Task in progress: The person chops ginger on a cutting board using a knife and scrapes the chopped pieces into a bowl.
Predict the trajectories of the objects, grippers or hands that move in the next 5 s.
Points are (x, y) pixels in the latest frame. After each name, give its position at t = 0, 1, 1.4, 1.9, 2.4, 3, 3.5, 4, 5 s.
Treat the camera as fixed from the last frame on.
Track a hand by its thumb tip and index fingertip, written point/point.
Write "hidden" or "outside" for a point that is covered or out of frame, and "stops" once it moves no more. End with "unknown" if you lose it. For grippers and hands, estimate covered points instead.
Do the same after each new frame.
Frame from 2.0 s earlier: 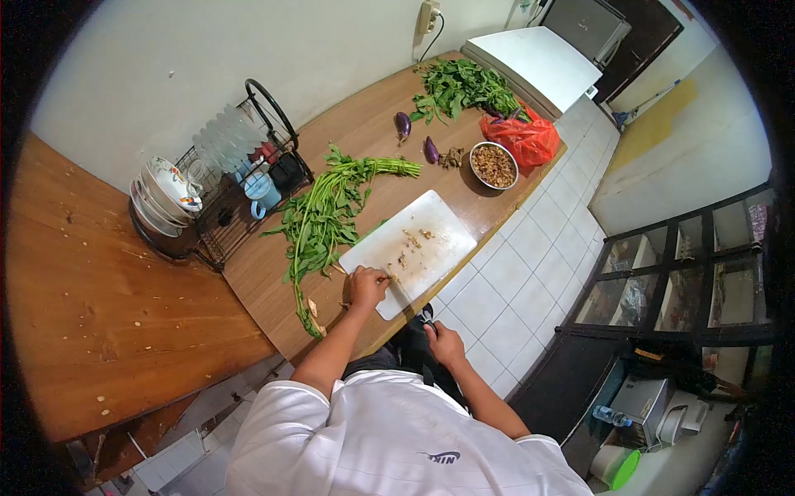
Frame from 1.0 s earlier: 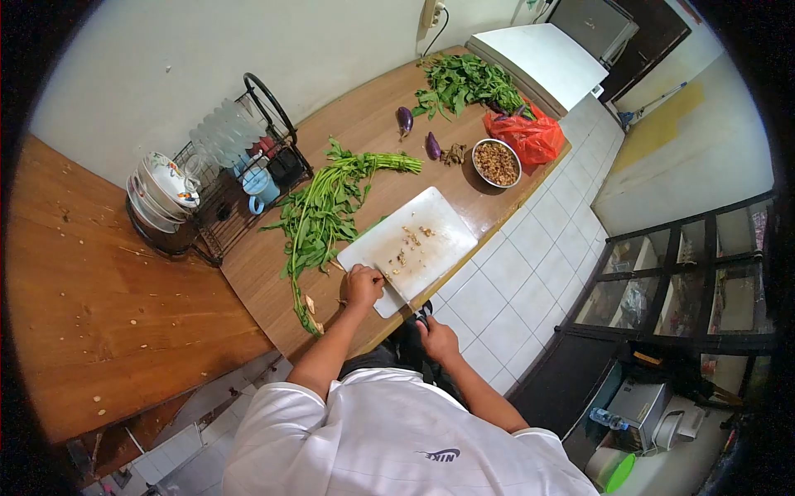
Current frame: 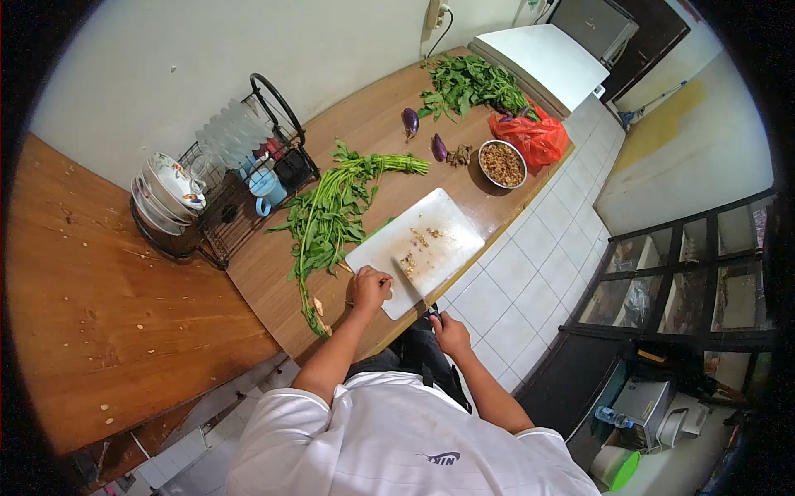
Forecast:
kitchen knife with black handle: (419, 294) (437, 303) (436, 296) (440, 268) (436, 265) (437, 258) (440, 270) (445, 267) (436, 281)
slender piece of ginger root: hidden hidden hidden hidden hidden (371, 318) (364, 317) (392, 276) (405, 266)
left hand: (391, 281)/(389, 279) (426, 284)/(398, 238) (420, 247)/(405, 216) (395, 293)/(382, 275) (393, 285)/(384, 276) (380, 322)/(377, 312) (366, 321)/(366, 312) (395, 280)/(392, 274) (408, 268)/(405, 266)
right hand: (432, 316)/(440, 323) (442, 322)/(452, 322) (448, 326)/(456, 327) (454, 286)/(455, 288) (451, 282)/(451, 282) (452, 278)/(454, 282) (456, 294)/(459, 298) (461, 291)/(463, 294) (455, 299)/(457, 305)

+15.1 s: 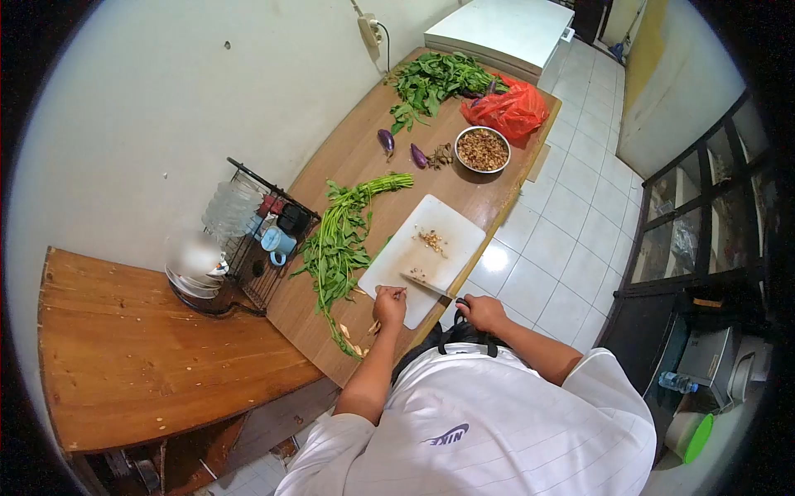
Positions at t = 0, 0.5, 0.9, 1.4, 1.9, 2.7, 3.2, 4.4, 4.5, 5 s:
kitchen knife with black handle: (436, 289) (425, 299) (435, 295) (430, 302) (424, 292) (429, 303) (427, 303) (428, 296) (431, 295) (430, 304)
left hand: (404, 292)/(401, 290) (403, 294)/(399, 293) (405, 293)/(403, 291) (403, 294)/(399, 293) (402, 295)/(399, 292) (401, 297)/(398, 295) (406, 301)/(403, 299) (410, 311)/(405, 301) (412, 313)/(406, 301) (404, 300)/(399, 296)

